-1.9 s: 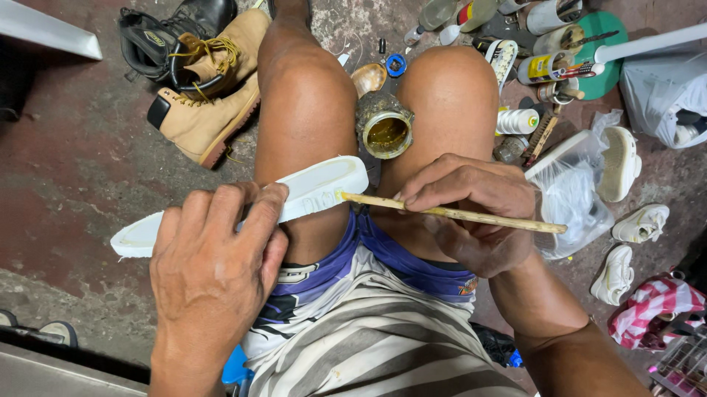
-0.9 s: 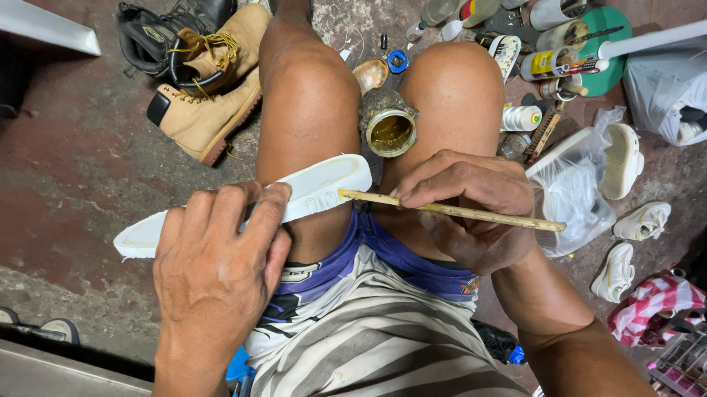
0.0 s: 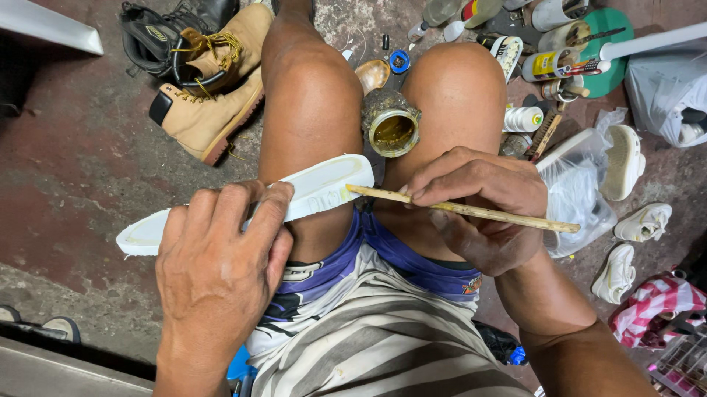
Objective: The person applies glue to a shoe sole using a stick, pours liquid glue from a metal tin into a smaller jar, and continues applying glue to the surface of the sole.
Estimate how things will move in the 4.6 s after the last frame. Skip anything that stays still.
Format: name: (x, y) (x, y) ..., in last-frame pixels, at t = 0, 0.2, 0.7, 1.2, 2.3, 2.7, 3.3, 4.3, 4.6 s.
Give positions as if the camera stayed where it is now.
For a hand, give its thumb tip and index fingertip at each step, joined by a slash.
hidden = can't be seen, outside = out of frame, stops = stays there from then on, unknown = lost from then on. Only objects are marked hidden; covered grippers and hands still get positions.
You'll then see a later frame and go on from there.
wooden glue stick: (462, 210) (457, 215) (463, 207) (453, 210) (461, 206) (469, 206) (471, 150) (565, 209) (486, 207)
right hand: (430, 204)/(424, 195) (425, 209)/(419, 201) (432, 203)/(425, 194) (423, 203)/(414, 196) (428, 203)/(420, 195) (431, 201)/(431, 193) (442, 145)/(438, 128) (579, 225)/(548, 204) (457, 222)/(446, 205)

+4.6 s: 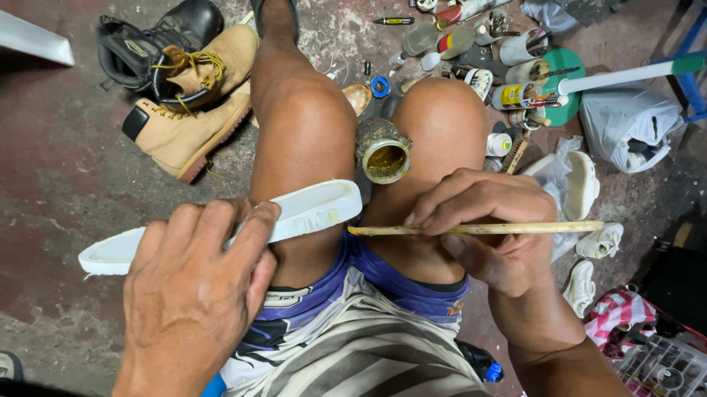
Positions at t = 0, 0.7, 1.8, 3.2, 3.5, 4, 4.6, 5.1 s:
wooden glue stick: (475, 229) (455, 203) (453, 201) (486, 224) (461, 222) (438, 259) (434, 229) (594, 193)
right hand: (448, 243)/(437, 226) (423, 213)/(412, 202) (419, 209)/(409, 201) (450, 223)/(445, 213) (428, 217)/(422, 209) (411, 242)/(412, 230) (406, 217)/(405, 210) (586, 196)/(574, 182)

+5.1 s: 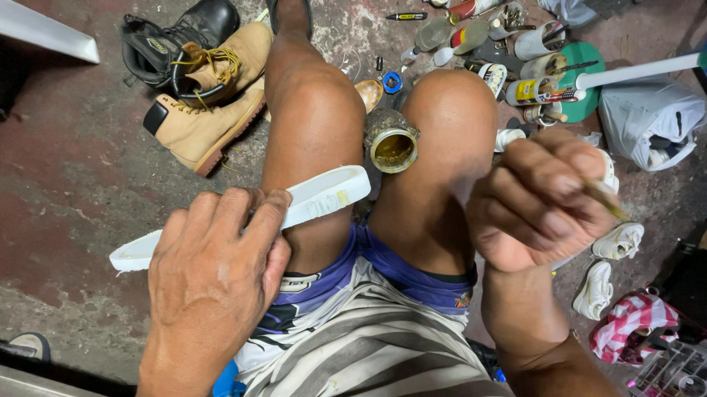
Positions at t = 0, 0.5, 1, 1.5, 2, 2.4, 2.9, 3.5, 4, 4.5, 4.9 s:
wooden glue stick: (599, 195) (457, 237) (452, 232) (641, 223) (444, 224) (442, 223) (470, 237) (433, 244) (427, 243) (431, 238) (425, 241)
right hand: (591, 199)/(579, 184) (430, 228)/(428, 219) (422, 225)/(418, 216) (626, 250)/(609, 234) (417, 219)/(409, 205) (413, 220)/(406, 207) (443, 227)/(435, 218) (421, 236)/(409, 224) (414, 234)/(403, 223) (417, 228)/(406, 217) (409, 233)/(400, 220)

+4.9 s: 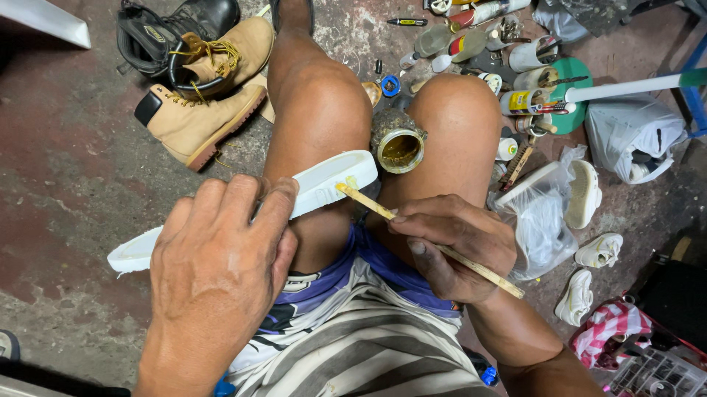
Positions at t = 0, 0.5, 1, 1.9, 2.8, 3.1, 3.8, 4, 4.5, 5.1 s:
wooden glue stick: (430, 240) (432, 243) (431, 243) (432, 246) (432, 240) (437, 244) (416, 264) (415, 265) (413, 263) (419, 273)
right hand: (413, 232)/(405, 219) (415, 232)/(406, 222) (414, 230)/(405, 219) (414, 236)/(405, 222) (417, 229)/(407, 218) (417, 234)/(412, 221) (397, 251)/(389, 235) (397, 251)/(387, 236) (394, 252)/(385, 234) (402, 258)/(390, 242)

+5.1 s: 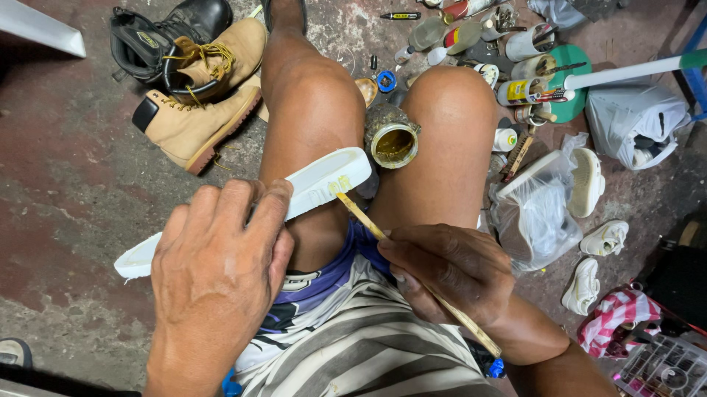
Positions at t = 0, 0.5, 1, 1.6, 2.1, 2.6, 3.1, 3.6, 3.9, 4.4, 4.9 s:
wooden glue stick: (419, 275) (416, 275) (417, 273) (413, 270) (415, 264) (427, 276) (569, 216) (508, 184) (455, 165) (448, 160) (521, 234)
right hand: (401, 259)/(389, 243) (396, 258)/(387, 244) (396, 261)/(389, 246) (398, 258)/(386, 242) (397, 251)/(390, 239) (415, 273)/(402, 255) (571, 228)/(561, 204) (476, 170)/(482, 171) (426, 157)/(433, 145) (425, 154)/(430, 143) (524, 238)/(496, 219)

